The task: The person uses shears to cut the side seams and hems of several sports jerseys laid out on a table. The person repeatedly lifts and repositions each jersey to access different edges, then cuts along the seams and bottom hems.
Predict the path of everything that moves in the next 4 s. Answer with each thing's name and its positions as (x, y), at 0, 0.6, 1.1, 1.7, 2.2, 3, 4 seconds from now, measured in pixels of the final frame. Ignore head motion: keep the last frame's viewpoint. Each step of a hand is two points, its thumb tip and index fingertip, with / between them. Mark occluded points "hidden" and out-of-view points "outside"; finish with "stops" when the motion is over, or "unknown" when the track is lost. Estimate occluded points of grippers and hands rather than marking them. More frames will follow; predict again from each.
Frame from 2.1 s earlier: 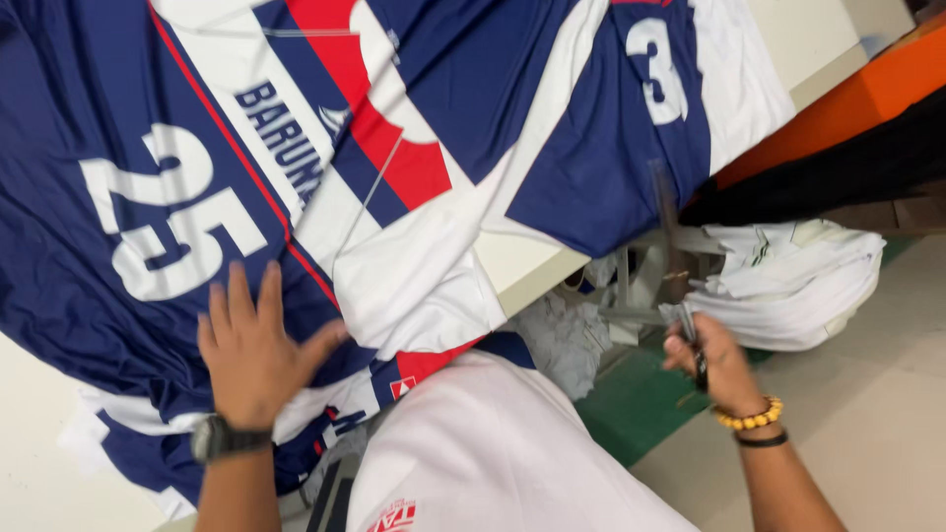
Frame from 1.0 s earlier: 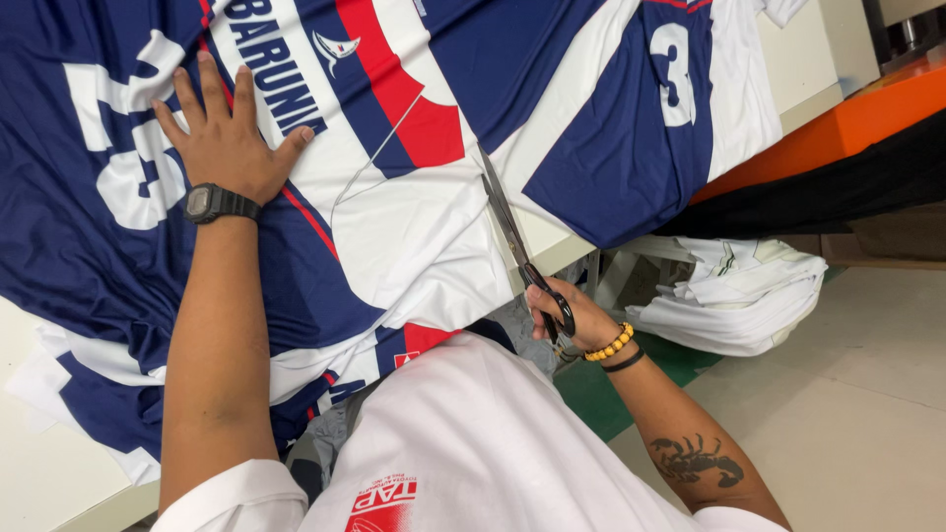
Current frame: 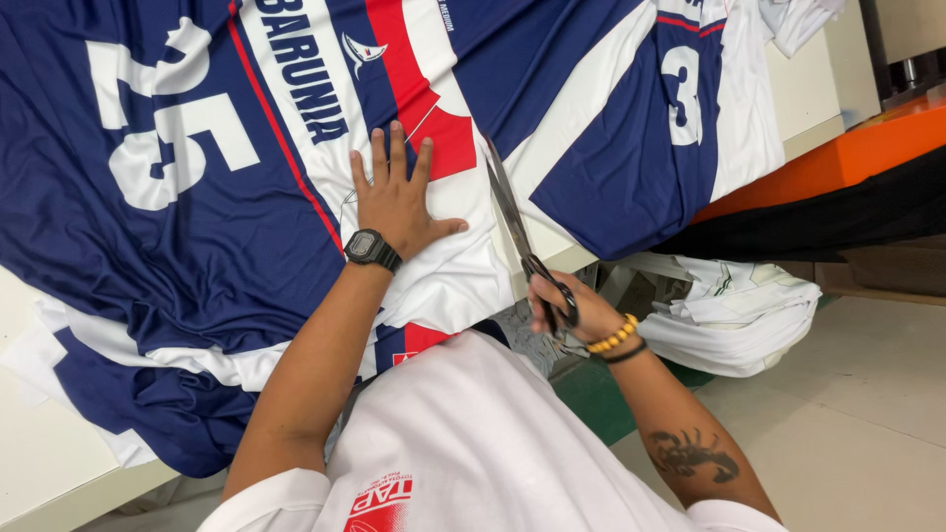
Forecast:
black-handled tailor's shears: (526, 257) (561, 213) (530, 313) (544, 301) (542, 284) (570, 163) (623, 192)
navy, white and red printed jersey fabric: (417, 118) (396, 113) (400, 121) (416, 117) (415, 119) (363, 98) (321, 50)
left hand: (463, 231)/(424, 139) (437, 156)/(434, 117) (471, 196)/(466, 193) (472, 205)/(469, 203) (478, 217)/(472, 209) (171, 124)/(123, 135) outside
right hand: (536, 281)/(535, 303) (547, 260)/(568, 245) (546, 347)/(536, 355) (553, 336)/(555, 340) (558, 319)/(557, 324) (565, 201)/(593, 179) (590, 230)/(615, 218)

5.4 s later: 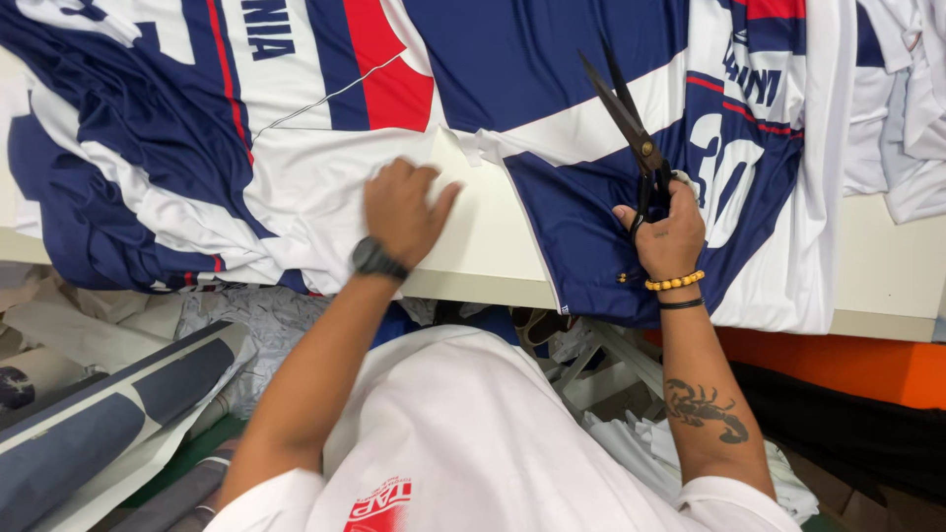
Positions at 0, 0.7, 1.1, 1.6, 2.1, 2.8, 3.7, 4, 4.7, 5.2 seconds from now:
black-handled tailor's shears: (646, 152) (599, 260) (625, 273) (651, 144) (636, 41) (633, 45) (666, 103) (659, 71) (666, 87) (560, 300)
navy, white and red printed jersey fabric: (414, 66) (407, 60) (402, 62) (402, 56) (383, 36) outside outside outside (406, 50) (424, 89)
left hand: (456, 189)/(435, 178) (443, 196)/(414, 155) (388, 157)/(321, 88) (304, 116)/(218, 72) (336, 123)/(260, 72) (304, 37)/outside outside (317, 14)/outside (398, 184)/(369, 153) (472, 180)/(462, 180)
right hand: (614, 212)/(664, 187) (589, 308)/(608, 296) (600, 328)/(617, 308) (621, 193)/(667, 164) (617, 107)/(665, 83) (610, 105)/(660, 82) (629, 146)/(681, 131) (629, 128)/(679, 107) (617, 140)/(649, 122) (549, 366)/(562, 343)

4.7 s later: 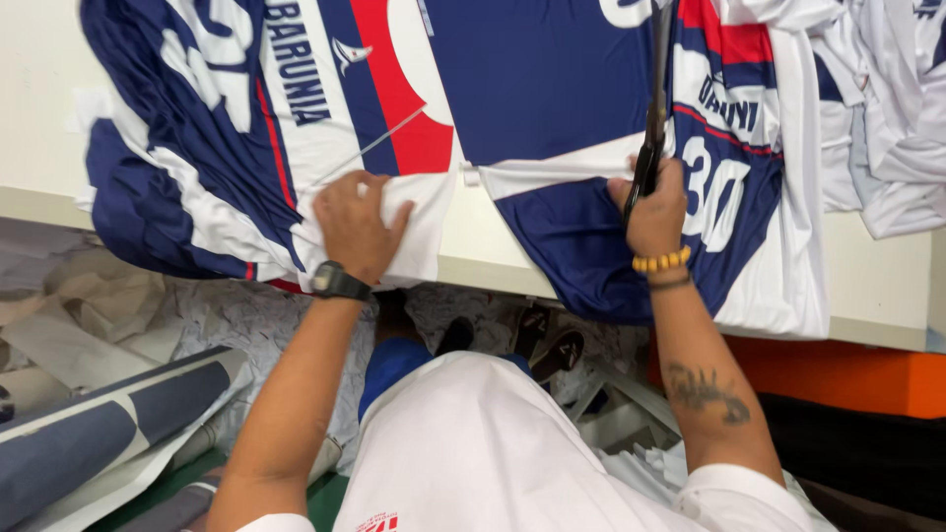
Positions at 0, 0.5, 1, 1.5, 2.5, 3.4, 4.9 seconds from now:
black-handled tailor's shears: (652, 133) (556, 322) (585, 280) (572, 338) (507, 259) (503, 257) (504, 249)
navy, white and red printed jersey fabric: (429, 89) (441, 123) (433, 139) (449, 143) (443, 150) (444, 155) (452, 147)
left hand: (410, 204)/(386, 174) (477, 207)/(468, 206) (476, 209)/(461, 199) (471, 217)/(465, 214) (475, 221)/(464, 233) (476, 220)/(466, 232) (466, 237)/(454, 246)
right hand: (610, 176)/(637, 163) (544, 384)/(556, 366) (576, 309)/(599, 299) (582, 397)/(576, 384) (519, 295)/(523, 315) (507, 297)/(520, 319) (506, 285)/(512, 307)

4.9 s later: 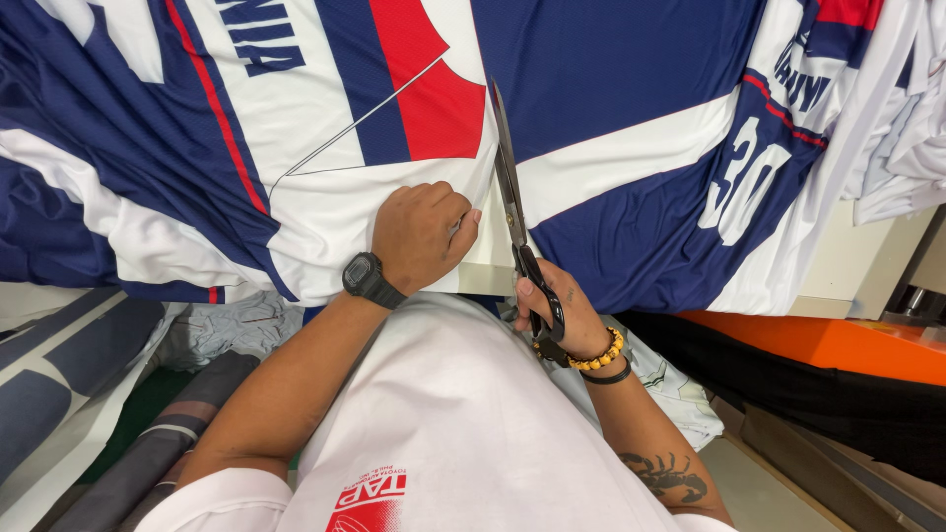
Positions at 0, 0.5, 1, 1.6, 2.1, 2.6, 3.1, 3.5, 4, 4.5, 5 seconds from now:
black-handled tailor's shears: (516, 225) (516, 223) (506, 214) (508, 184) (508, 177) (505, 173) (504, 175) (503, 179) (505, 138) (500, 135) (496, 93)
navy, white and red printed jersey fabric: (466, 81) (462, 81) (457, 75) (460, 66) (465, 65) (464, 69) (459, 67) (458, 62) (456, 47) (449, 41) outside
left hand: (475, 213)/(459, 223) (476, 214)/(459, 225) (470, 200)/(451, 212) (470, 203)/(452, 216) (470, 205)/(454, 218) (471, 207)/(456, 218) (471, 206)/(454, 219) (472, 206)/(453, 219) (471, 212)/(456, 221) (474, 194)/(456, 198) (455, 67)/outside
right hand: (519, 278)/(517, 293) (514, 277)/(523, 298) (503, 267)/(510, 288) (515, 227)/(514, 254) (516, 224)/(515, 250) (512, 221)/(513, 250) (503, 225)/(513, 254) (505, 227)/(511, 252) (512, 178)/(510, 213) (497, 184)/(505, 211) (507, 135)/(504, 172)

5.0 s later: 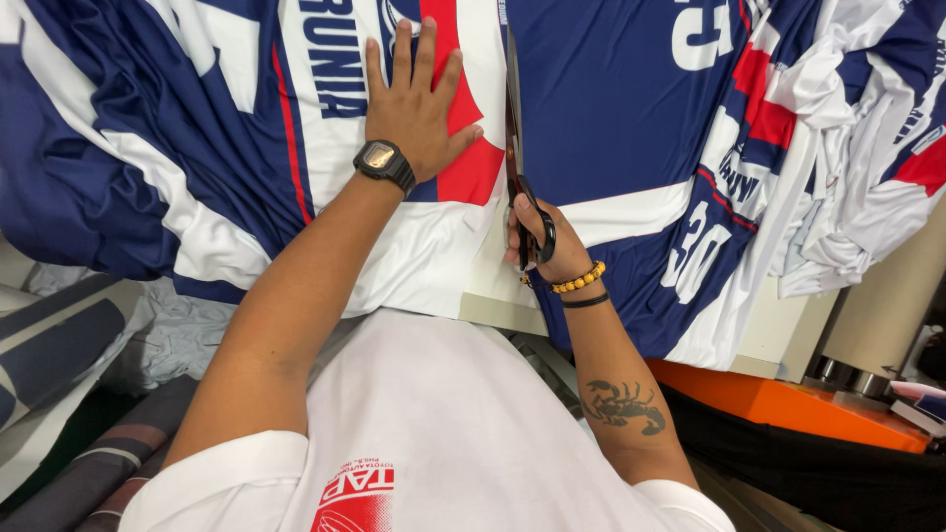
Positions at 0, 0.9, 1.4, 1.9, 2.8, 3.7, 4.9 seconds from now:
black-handled tailor's shears: (514, 160) (513, 131) (512, 124) (511, 90) (508, 51) outside outside
left hand: (478, 132)/(454, 53) (479, 132)/(454, 51) (478, 130)/(454, 50) (479, 130)/(453, 48) (481, 127)/(455, 48) (480, 124)/(454, 43) outside
right hand: (521, 196)/(512, 225) (519, 162)/(513, 197) (514, 154)/(509, 187) (511, 122)/(511, 158) (515, 75)/(509, 119) (515, 12)/(505, 69) outside

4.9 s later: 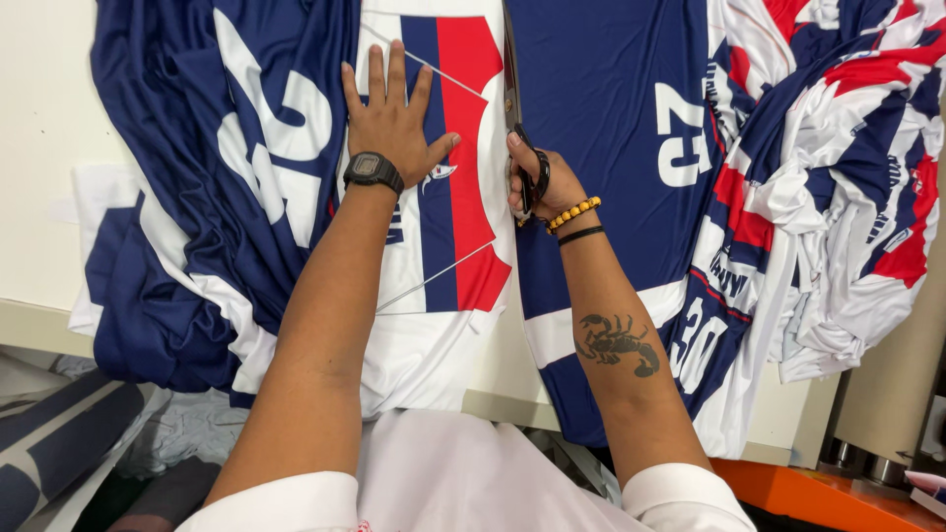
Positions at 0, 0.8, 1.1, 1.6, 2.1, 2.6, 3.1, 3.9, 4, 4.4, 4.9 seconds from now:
black-handled tailor's shears: (514, 112) (511, 77) (512, 52) (509, 41) (506, 21) outside outside outside outside outside outside
right hand: (513, 134)/(514, 168) (513, 95)/(515, 135) (519, 67)/(514, 117) (515, 58)/(512, 106) (507, 38)/(510, 82) outside/(508, 37) outside outside outside outside outside

